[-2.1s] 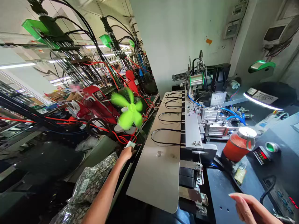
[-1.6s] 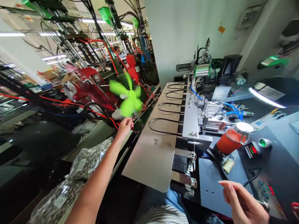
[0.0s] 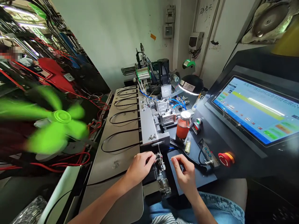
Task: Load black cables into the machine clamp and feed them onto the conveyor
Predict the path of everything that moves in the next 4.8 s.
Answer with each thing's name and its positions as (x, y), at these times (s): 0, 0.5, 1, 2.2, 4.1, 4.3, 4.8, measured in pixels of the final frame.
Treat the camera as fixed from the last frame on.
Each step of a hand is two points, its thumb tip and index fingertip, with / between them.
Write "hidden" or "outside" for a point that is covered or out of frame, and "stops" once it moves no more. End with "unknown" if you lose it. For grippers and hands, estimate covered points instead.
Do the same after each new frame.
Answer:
black cable: (79, 187) (83, 186) (84, 186) (88, 179) hidden (101, 171) (95, 168)
right hand: (173, 159)/(172, 165) (171, 155)/(169, 162) (162, 152)/(164, 160) (167, 162)/(163, 162) (172, 168)/(170, 173) (173, 166)/(170, 167) (164, 169)/(167, 176)

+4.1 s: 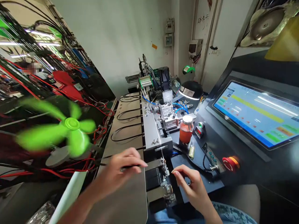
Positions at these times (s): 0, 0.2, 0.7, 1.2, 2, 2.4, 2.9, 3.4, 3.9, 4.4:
black cable: hidden (107, 175) (101, 172) (108, 180) (105, 175) (105, 176) (106, 175) (106, 175) (101, 171) (101, 170)
right hand: (176, 173)/(174, 179) (177, 171)/(174, 173) (167, 174)/(170, 182) (171, 167)/(169, 173) (176, 162)/(175, 169) (174, 163)/(174, 170) (173, 163)/(173, 171) (166, 157)/(169, 166) (166, 157)/(169, 166) (170, 156)/(170, 165)

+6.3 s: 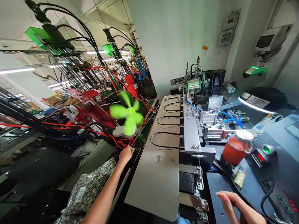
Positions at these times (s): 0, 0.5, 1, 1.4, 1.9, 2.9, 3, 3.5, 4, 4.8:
black cable: (122, 169) (147, 172) (147, 168) (143, 174) (142, 170) (141, 169) (141, 169) (141, 169) (141, 166) (138, 167)
left hand: (135, 148)/(133, 147) (196, 166)/(194, 169) (200, 186)/(200, 191) (203, 177)/(202, 184) (194, 166)/(194, 175) (194, 167)/(195, 170) (194, 168)/(198, 169) (195, 172)/(201, 172) (191, 167)/(191, 170) (180, 161)/(179, 165)

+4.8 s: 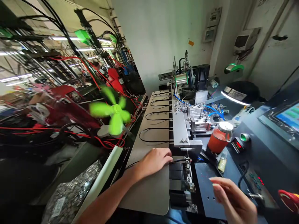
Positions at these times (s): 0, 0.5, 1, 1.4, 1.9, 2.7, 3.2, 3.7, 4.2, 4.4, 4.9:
black cable: (125, 169) (124, 153) (136, 142) (139, 157) (135, 150) (136, 156) (136, 156) (136, 156) (133, 154) (133, 151) (134, 153)
left hand: (170, 157)/(169, 161) (91, 159)/(90, 163) (141, 143)/(143, 141) (193, 171)/(195, 175) (190, 175)/(189, 181) (184, 160)/(183, 170) (184, 160)/(182, 169) (184, 161)/(182, 168) (183, 164)/(189, 164) (183, 164)/(189, 165) (179, 161)/(182, 164)
right hand: (216, 189)/(211, 184) (219, 187)/(212, 190) (210, 183)/(204, 190) (203, 175)/(199, 177) (195, 178)/(196, 186) (201, 171)/(198, 176) (194, 161)/(195, 170) (191, 160)/(194, 169) (191, 160)/(192, 169) (194, 160)/(193, 169) (198, 169)/(193, 170)

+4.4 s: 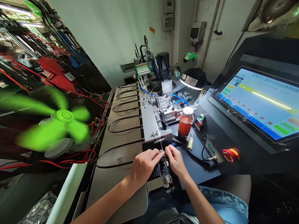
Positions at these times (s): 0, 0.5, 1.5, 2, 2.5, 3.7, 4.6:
black cable: (96, 164) (99, 166) (103, 145) stops
black cable: hidden hidden hidden (73, 201) (79, 181) (92, 189) (90, 186)
left hand: (157, 156)/(163, 154) (154, 155)/(157, 156) (121, 157)/(123, 159) (91, 167)/(86, 166) (97, 138)/(101, 136) (162, 157)/(162, 164) (159, 152)/(159, 158)
right hand: (167, 148)/(168, 157) (171, 156)/(167, 158) unknown

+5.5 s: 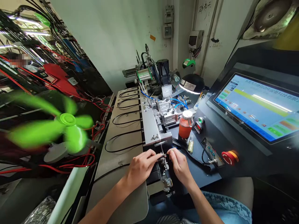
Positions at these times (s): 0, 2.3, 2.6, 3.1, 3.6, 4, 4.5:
black cable: (93, 182) (117, 152) (105, 174) (97, 165) (105, 171) stops
left hand: (155, 158)/(161, 156) (126, 158)/(129, 158) (164, 159)/(167, 161) (163, 168)/(164, 173) (160, 157)/(161, 164) (159, 155)/(159, 162) (159, 154)/(160, 162)
right hand: (170, 152)/(166, 156) (178, 164)/(176, 168) (176, 163)/(174, 157) (166, 168)/(170, 177) (172, 159)/(171, 165) (175, 156)/(175, 163) (170, 153)/(170, 160)

